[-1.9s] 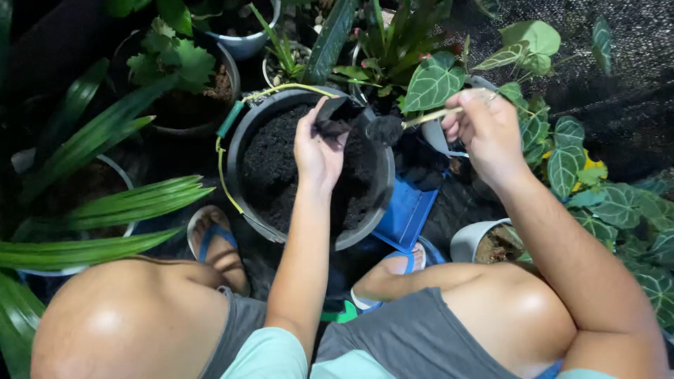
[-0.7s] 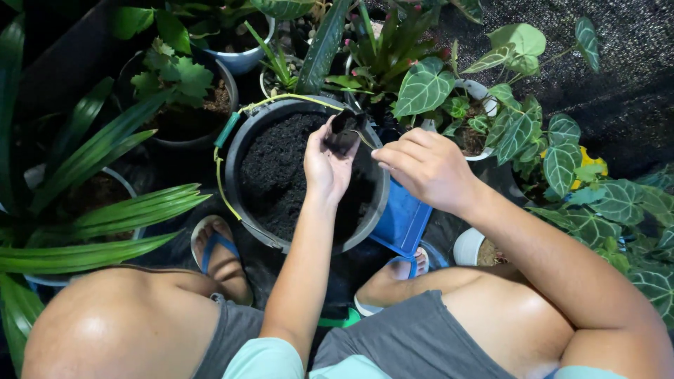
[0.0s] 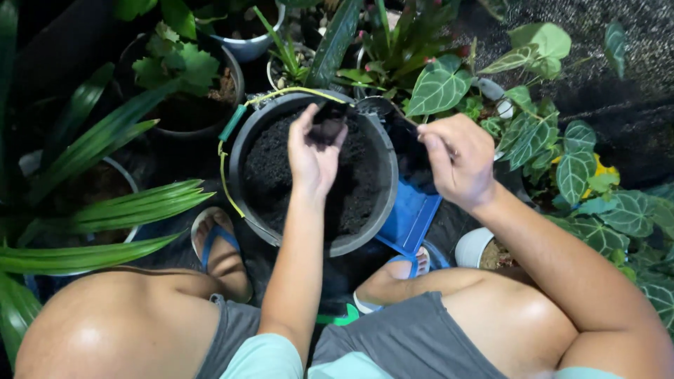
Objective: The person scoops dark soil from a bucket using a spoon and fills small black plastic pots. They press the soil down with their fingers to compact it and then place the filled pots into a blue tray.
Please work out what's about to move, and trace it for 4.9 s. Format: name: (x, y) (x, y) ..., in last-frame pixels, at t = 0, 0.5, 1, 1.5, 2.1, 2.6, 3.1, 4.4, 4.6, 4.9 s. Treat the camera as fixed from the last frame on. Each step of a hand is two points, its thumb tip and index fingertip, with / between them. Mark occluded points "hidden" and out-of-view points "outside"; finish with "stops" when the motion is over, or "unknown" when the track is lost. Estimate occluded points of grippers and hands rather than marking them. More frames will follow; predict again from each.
small black plastic pot: (329, 123) (318, 120) (328, 121) (356, 125) (370, 135) (361, 136) (357, 134) (326, 117) (325, 115) (310, 115)
metal spoon: (398, 114) (356, 179) (382, 159) (427, 126) (392, 135) (391, 142) (386, 137) hidden hidden (377, 151)
left hand: (305, 113)/(314, 105) (319, 116)/(297, 107) (327, 126)/(303, 104) (364, 138)/(336, 111) (378, 139)/(355, 120) (337, 122)/(348, 116) (322, 125)/(345, 117) (300, 111)/(310, 96) (296, 109)/(308, 93) (276, 106)/(295, 90)
right hand: (430, 136)/(419, 128) (367, 177)/(366, 176) (408, 137)/(399, 145) (478, 100)/(461, 109) (410, 161)/(400, 150) (406, 165)/(404, 157) (400, 161)/(397, 154) (355, 180)/(349, 181) (373, 158)/(366, 161) (407, 133)/(397, 138)

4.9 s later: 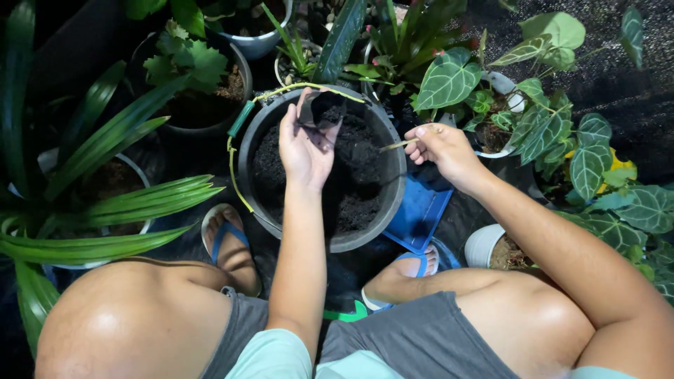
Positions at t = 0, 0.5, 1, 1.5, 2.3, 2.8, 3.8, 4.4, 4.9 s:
small black plastic pot: (322, 112) (344, 120) (369, 127) (354, 121) (319, 119) (321, 114) (340, 123) (354, 123) (354, 123)
metal spoon: (390, 147) (413, 131) (412, 115) (405, 124) (405, 116) (408, 120) (413, 127) (401, 125) (396, 121)
left hand: (288, 102)/(306, 86) (313, 113)/(322, 99) (345, 119)/(355, 107) (325, 116)/(337, 108) (291, 111)/(305, 113) (290, 110)/(308, 112) (307, 111)/(323, 114) (327, 116)/(341, 120) (327, 117)/(341, 120)
right hand: (420, 130)/(410, 134) (460, 108)/(443, 113) (437, 126)/(426, 121) (425, 147)/(416, 137) (442, 114)/(434, 110) (367, 177)/(365, 179) (467, 102)/(448, 107) (428, 154)/(420, 142) (423, 151)/(417, 141)

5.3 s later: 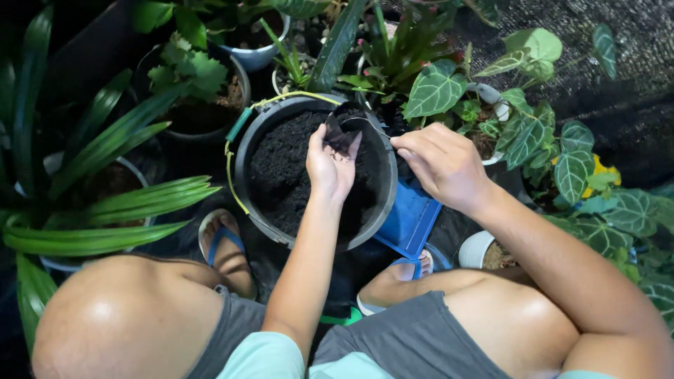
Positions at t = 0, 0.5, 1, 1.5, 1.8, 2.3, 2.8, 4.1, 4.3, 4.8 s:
small black plastic pot: (344, 126) (332, 124) (314, 119) (319, 115) (322, 118) (344, 122) (344, 122) (348, 124) (337, 116) (337, 118)
metal spoon: (377, 127) (399, 95) (360, 183) (372, 173) (379, 167) (415, 117) (372, 124) (422, 102) (389, 134) (393, 141)
left hand: (320, 123)/(334, 122) (304, 119)/(317, 122) (292, 121)/(301, 116) (297, 118)/(304, 110) (297, 116)/(306, 118) (317, 118)/(325, 123) (322, 118)/(333, 123) (322, 118)/(334, 107) (310, 114)/(320, 114) (309, 115)/(328, 119)
right hand: (404, 146)/(397, 141) (434, 133)/(423, 120) (369, 186)/(370, 185) (376, 173)/(372, 178) (399, 147)/(393, 154) (465, 96)/(449, 100) (390, 159)/(383, 149) (466, 113)/(454, 107) (406, 141)/(401, 138) (360, 197)/(358, 194)

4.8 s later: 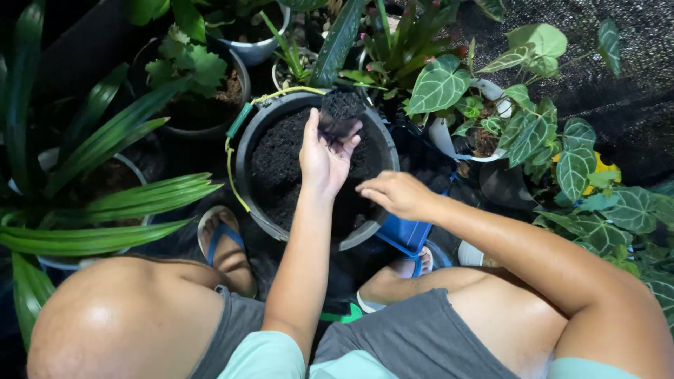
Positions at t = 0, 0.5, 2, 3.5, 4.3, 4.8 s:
small black plastic pot: (340, 114) (333, 118) (357, 127) (350, 109) (408, 145) (434, 120)
metal spoon: (400, 138) (400, 144) (418, 115) (368, 189) (398, 194) (398, 194)
left hand: (312, 110)/(330, 115) (306, 105)/(321, 102) (338, 117)/(346, 106) (319, 109)/(336, 107) (385, 127)/(395, 129) (343, 117)/(367, 112)
right hand: (363, 194)/(360, 191) (433, 119)/(422, 126) (469, 105)/(455, 108) (379, 198)/(380, 192) (392, 172)/(398, 121) (404, 144)/(433, 86)

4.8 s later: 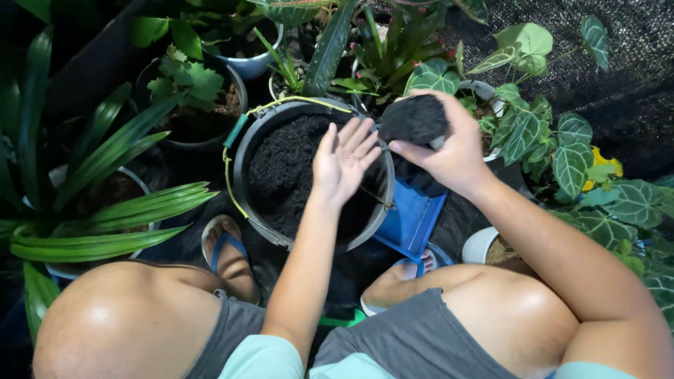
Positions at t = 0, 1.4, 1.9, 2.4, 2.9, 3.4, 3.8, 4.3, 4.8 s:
small black plastic pot: (414, 121) (378, 146) (387, 138) (380, 147) (395, 131) (392, 132) (370, 140) (391, 129) (357, 142)
left hand: (331, 124)/(356, 117) (350, 130)/(370, 120) (334, 128)/(366, 115) (350, 149)/(357, 114) (338, 130)/(368, 116) (344, 136)/(369, 123) (340, 128)/(361, 114) (342, 134)/(375, 123) (325, 129)/(344, 114)
right hand: (386, 146)/(411, 89) (376, 177)/(398, 102) (383, 164)/(401, 83) (365, 173)/(377, 120) (376, 165)/(393, 94) (379, 154)/(413, 88) (379, 178)/(398, 103) (387, 155)/(415, 85) (381, 173)/(387, 125)

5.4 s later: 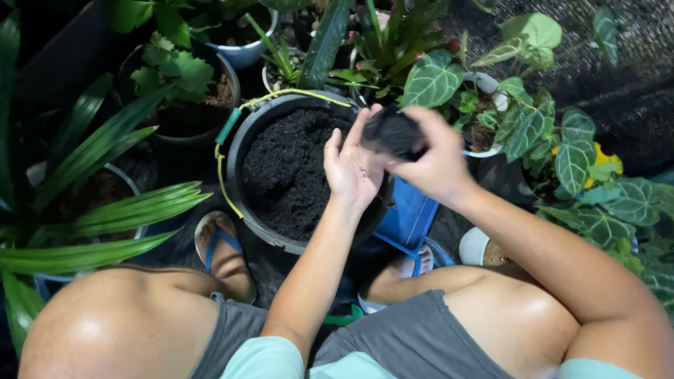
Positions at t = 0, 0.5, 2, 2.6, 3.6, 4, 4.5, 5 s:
small black plastic pot: (393, 134) (375, 138) (429, 117) (383, 139) (379, 135) (458, 115) (385, 134) (445, 126)
left hand: (337, 134)/(366, 108) (343, 123)/(365, 109) (342, 127)/(370, 106) (358, 121)/(379, 120) (349, 140)/(362, 102) (342, 124)/(376, 108) (358, 122)/(381, 117) (345, 122)/(381, 113)
right hand: (379, 158)/(400, 112) (379, 172)/(395, 100) (389, 144)/(441, 81) (379, 167)/(399, 97) (367, 170)/(396, 102) (419, 141)/(534, 57) (385, 167)/(406, 93) (418, 151)/(526, 71)

